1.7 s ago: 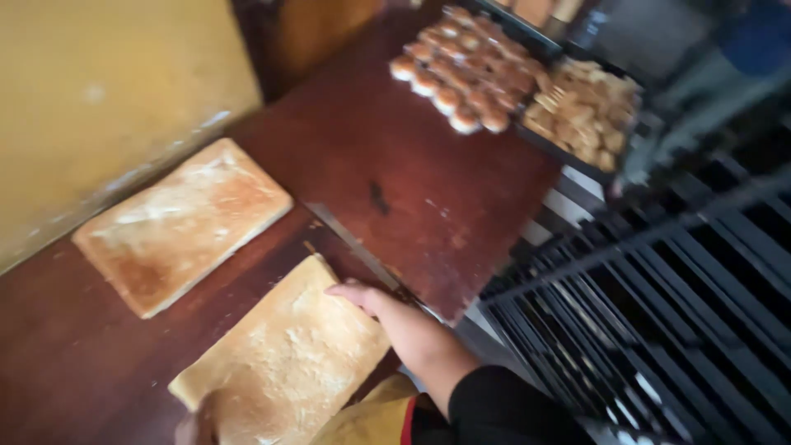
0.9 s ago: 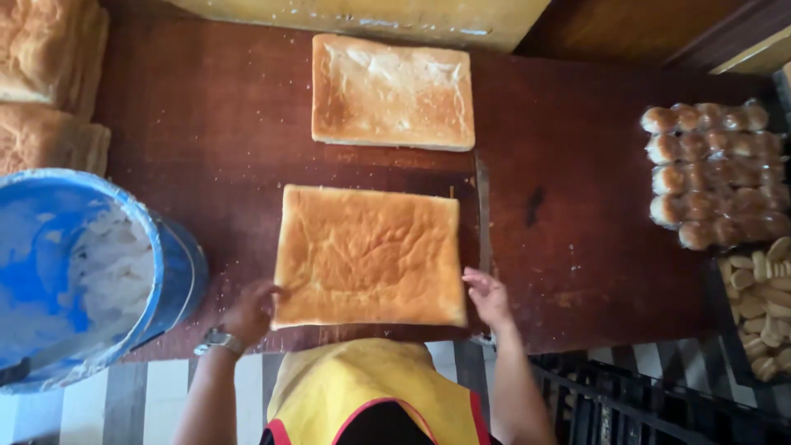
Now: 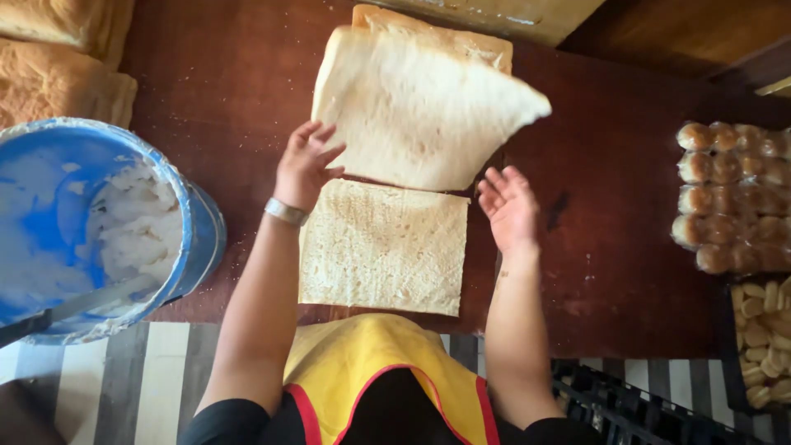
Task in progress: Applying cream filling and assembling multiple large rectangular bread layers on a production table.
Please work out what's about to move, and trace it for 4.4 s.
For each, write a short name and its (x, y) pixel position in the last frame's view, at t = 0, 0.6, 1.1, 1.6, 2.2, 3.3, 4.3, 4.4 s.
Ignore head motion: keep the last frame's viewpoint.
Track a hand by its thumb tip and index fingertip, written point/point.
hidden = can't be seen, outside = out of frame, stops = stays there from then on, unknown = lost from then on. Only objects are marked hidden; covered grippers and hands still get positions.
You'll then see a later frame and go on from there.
rectangular bread layer: (384, 247) (386, 227) (371, 239) (366, 251) (233, 307) stops
rectangular bread layer with golden crust: (418, 109) (408, 77) stops
blue bucket of cream: (96, 229) (96, 229) (96, 229) (96, 229) (87, 221) (115, 273) (86, 259) (86, 262)
long metal spatula with black handle: (72, 308) (72, 308) (72, 308) (36, 327) hidden (52, 190) (164, 311) (163, 326)
left hand: (322, 151)/(326, 135) (320, 259)/(305, 254) (302, 280)/(286, 271) (22, 334)/(30, 321) (23, 259)/(25, 264) outside (100, 358)/(96, 360) (102, 363)/(99, 373)
right hand: (508, 182)/(499, 177) (450, 254)/(455, 248) (443, 254)/(443, 242) (420, 225)/(421, 211) (199, 300)/(192, 279) (122, 208)/(125, 203) (138, 207)/(139, 204) (141, 211)/(143, 206)

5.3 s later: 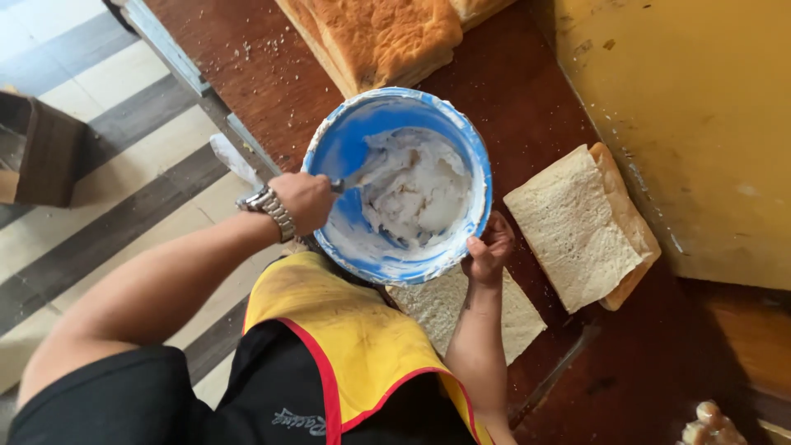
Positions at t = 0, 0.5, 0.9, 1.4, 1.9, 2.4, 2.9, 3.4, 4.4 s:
blue bucket of cream: (397, 187) (394, 189) (414, 175) (431, 141) stops
long metal spatula with black handle: (356, 178) (374, 201) (398, 203) (490, 320) (461, 301) (420, 285) (367, 273) (420, 134) (454, 252)
left hand: (329, 198)/(316, 203) (341, 215)/(337, 215) (317, 223)/(316, 227) (398, 292)/(412, 286) (410, 300)/(430, 296) (376, 292)/(367, 295) (313, 269)/(308, 268) (374, 145)/(358, 139) (364, 274)/(379, 263)
right hand: (473, 239)/(471, 219) (479, 229)/(477, 211) (475, 238)/(471, 206) (434, 320)/(445, 321) (453, 350)/(492, 351) (454, 350)/(494, 348) (480, 359)/(491, 354) (482, 367)/(484, 371) (458, 369)/(482, 372)

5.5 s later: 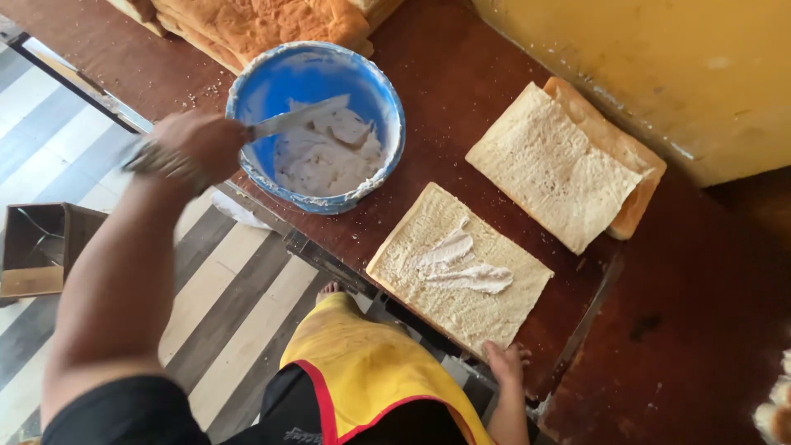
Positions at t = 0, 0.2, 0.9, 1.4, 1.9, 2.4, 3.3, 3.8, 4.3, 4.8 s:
long metal spatula with black handle: (292, 119) (301, 131) (334, 158) (392, 249) (310, 133) (305, 138) (369, 182) (404, 257) (402, 248) (480, 311)
left hand: (235, 142)/(246, 144) (281, 142)/(279, 146) (234, 203)/(255, 191) (339, 271)/(352, 261) (215, 178)/(214, 171) (285, 145)/(277, 151) (277, 227)/(295, 214) (355, 305)/(367, 287) (367, 295)/(367, 283) (442, 331)/(447, 323)
right hand: (484, 340)/(514, 338) (488, 338)/(522, 338) (492, 338)/(511, 335) (486, 340)/(518, 340) (492, 338)/(519, 336) (492, 337)/(522, 337) (493, 346)/(498, 343) (482, 348)/(516, 337) (485, 367)/(517, 336) (507, 369)/(525, 350)

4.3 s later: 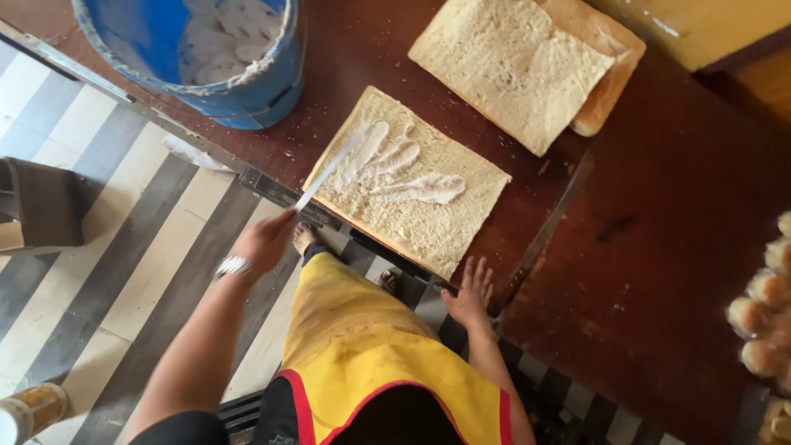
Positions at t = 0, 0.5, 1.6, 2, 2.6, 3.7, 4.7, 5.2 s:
long metal spatula with black handle: (328, 171) (428, 233) (459, 228) (421, 212) (407, 244) (383, 201) (337, 122) (287, 194)
left hand: (291, 226)/(294, 213) (387, 258)/(394, 249) (410, 258)/(416, 249) (387, 250)/(389, 240) (354, 283)/(362, 272) (347, 252)/(350, 238) (304, 176)/(307, 151) (249, 248)/(256, 225)
right hand: (441, 291)/(473, 255) (463, 290)/(482, 269) (515, 288)/(559, 299) (514, 287)/(560, 298) (515, 288)/(562, 298) (510, 286)/(557, 294) (458, 276)/(484, 254) (461, 274)/(489, 256)

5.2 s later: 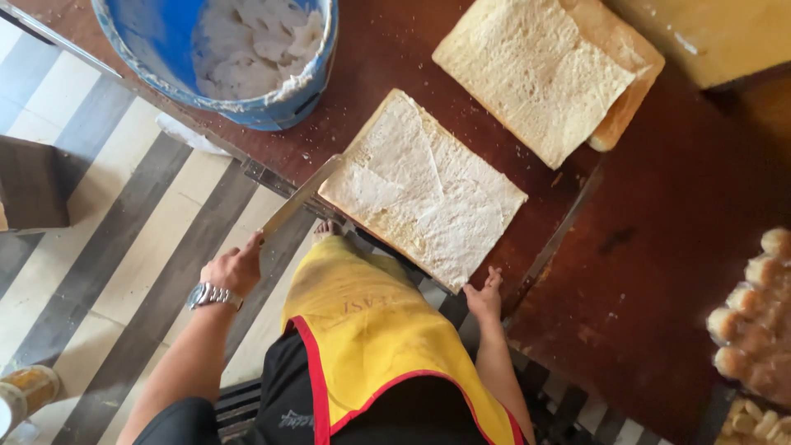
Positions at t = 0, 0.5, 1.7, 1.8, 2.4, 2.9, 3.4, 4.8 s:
long metal spatula with black handle: (297, 200) (360, 175) (345, 164) (351, 184) (350, 243) (357, 190) (401, 233) (422, 204)
left hand: (257, 255)/(264, 231) (312, 210)/(321, 191) (307, 215)/(309, 195) (311, 230)/(314, 213) (325, 300)/(327, 285) (337, 239)/(335, 225) (354, 264)/(360, 254) (385, 244)/(388, 237)
right hand: (465, 283)/(493, 266) (469, 287)/(495, 267) (464, 294)/(489, 277) (464, 292)/(490, 274) (453, 291)/(474, 259) (453, 293)/(476, 261) (447, 297)/(472, 262) (456, 290)/(469, 285)

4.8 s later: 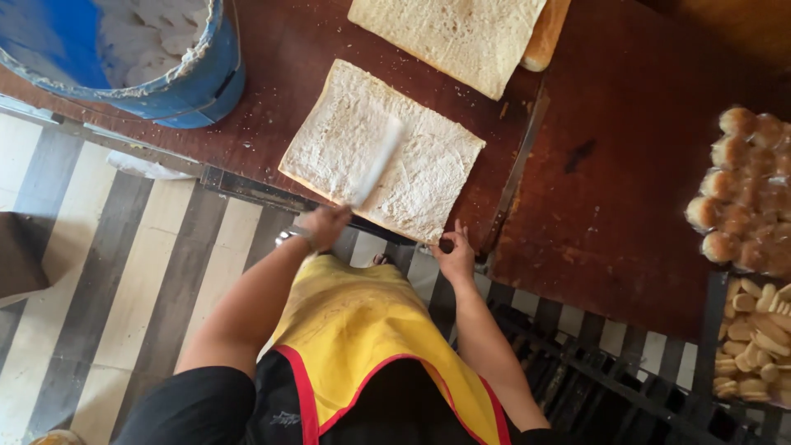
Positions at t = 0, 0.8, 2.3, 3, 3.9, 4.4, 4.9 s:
rectangular bread layer with golden crust: (451, 32) (451, 32) (451, 32) (451, 32) (451, 32) (451, 32) outside
long metal spatula with black handle: (373, 168) (436, 172) (461, 192) (295, 154) (183, 124) (83, 97) hidden
left hand: (347, 218)/(349, 211) (390, 211)/(394, 200) (430, 221)/(429, 213) (288, 213)/(282, 198) unknown
right hand: (432, 245)/(444, 237) (431, 247)/(443, 238) (432, 250)/(443, 242) (439, 240)/(449, 237) (473, 214)/(466, 210) (460, 198)/(460, 190) (520, 104)/(522, 102)

